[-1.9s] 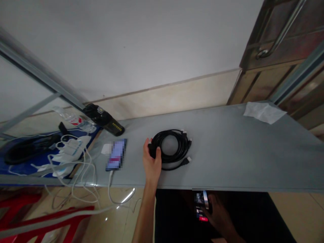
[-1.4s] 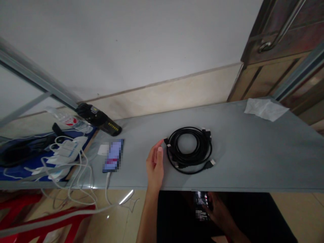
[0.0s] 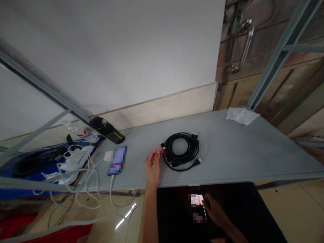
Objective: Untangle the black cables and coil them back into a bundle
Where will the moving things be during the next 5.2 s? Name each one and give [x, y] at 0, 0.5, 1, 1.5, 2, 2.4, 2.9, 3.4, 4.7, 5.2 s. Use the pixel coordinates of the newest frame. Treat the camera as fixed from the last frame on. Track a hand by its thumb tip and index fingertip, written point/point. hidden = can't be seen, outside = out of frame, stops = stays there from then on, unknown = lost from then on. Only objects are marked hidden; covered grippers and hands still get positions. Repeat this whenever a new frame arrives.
bundle of coiled black cables: [181, 149] [181, 149] [181, 149] [181, 149] [181, 149] [181, 149] [181, 149] [182, 147] [209, 137] [210, 137]
left hand: [159, 150]/[161, 150] [160, 150]/[161, 150] [160, 151]/[162, 150] [159, 150]/[162, 149] [161, 151]/[163, 150] [163, 151]/[164, 149] [165, 153]/[168, 152] stops
right hand: [204, 200]/[203, 202] [203, 202]/[203, 202] [203, 202]/[203, 202] [203, 201]/[204, 202] [204, 205]/[204, 203] [203, 207]/[204, 206] [209, 206]/[207, 204] [179, 166]/[179, 151] [213, 137]/[213, 136] [246, 101]/[249, 106]

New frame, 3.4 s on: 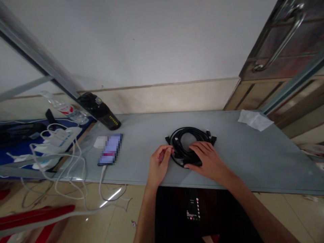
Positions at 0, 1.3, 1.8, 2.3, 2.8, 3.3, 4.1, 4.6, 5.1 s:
bundle of coiled black cables: [190, 145] [219, 138] stops
black cable: hidden hidden [274, 113] [239, 125] [280, 105] [214, 167] [203, 176] [212, 176] [191, 168]
left hand: [171, 149]/[173, 148] [170, 150]/[173, 151] [170, 150]/[173, 150] [170, 150]/[173, 150] [170, 149]/[173, 150] [222, 242]/[207, 201] [186, 218]/[181, 195] [86, 184]/[93, 181] [125, 177]/[129, 176]
right hand: [185, 165]/[186, 149] [229, 140]/[227, 137] [312, 103]/[307, 110] [248, 121]/[242, 121] outside/[319, 108] [256, 205]/[237, 203] [282, 199]/[256, 186] unknown

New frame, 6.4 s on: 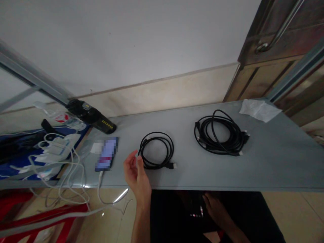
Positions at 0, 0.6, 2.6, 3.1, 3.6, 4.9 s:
black cable: hidden hidden outside [234, 216] [232, 187] [154, 154]
left hand: [140, 157]/[136, 153] [240, 164]/[247, 145] [216, 218]/[214, 194] [84, 217]/[99, 200] [132, 189]/[133, 184] [129, 143]/[131, 141]
right hand: [202, 200]/[201, 201] [205, 197]/[204, 204] outside outside unknown

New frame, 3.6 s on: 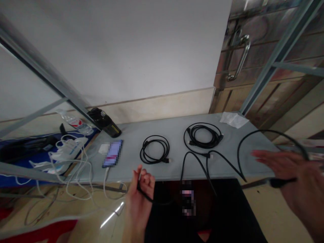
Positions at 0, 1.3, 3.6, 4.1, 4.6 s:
black cable: [209, 169] [153, 151] hidden hidden hidden
black cable: hidden hidden [273, 118] [197, 169] [205, 169]
left hand: [137, 173]/[139, 167] [136, 140]/[136, 140] [193, 165]/[193, 154] [120, 164]/[118, 154] [145, 168]/[146, 161]

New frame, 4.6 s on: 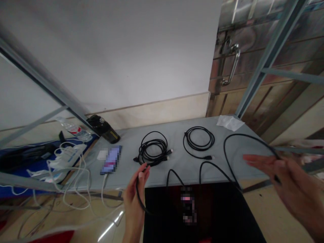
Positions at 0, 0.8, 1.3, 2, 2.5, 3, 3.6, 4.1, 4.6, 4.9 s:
black cable: [201, 173] [182, 192] [193, 192] [182, 210] [174, 206] [156, 168] [153, 154] hidden hidden hidden
black cable: [199, 140] [199, 140] [199, 140] [199, 140] [199, 140] [199, 140] [199, 140] [209, 139] [198, 166] [196, 175]
left hand: [142, 174]/[144, 167] [168, 169]/[170, 160] [176, 190]/[190, 173] [170, 177]/[175, 167] [158, 178]/[169, 169] [149, 169]/[153, 169] [156, 167]/[152, 159] [163, 160]/[158, 152] [195, 174]/[197, 168] [186, 175]/[192, 173]

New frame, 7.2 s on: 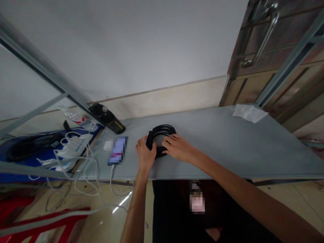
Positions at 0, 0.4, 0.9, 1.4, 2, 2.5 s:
bundle of coiled black cables: [161, 140] [163, 141] [192, 134] stops
left hand: [153, 142]/[149, 136] [157, 141]/[149, 135] [186, 138]/[179, 125] [184, 127]/[185, 122] [173, 119]/[175, 121] [163, 118]/[164, 120]
right hand: [163, 153]/[165, 146] [162, 160]/[165, 150] [194, 130]/[194, 123] [200, 122]/[196, 119] [215, 142]/[216, 140] [204, 198]/[204, 193]

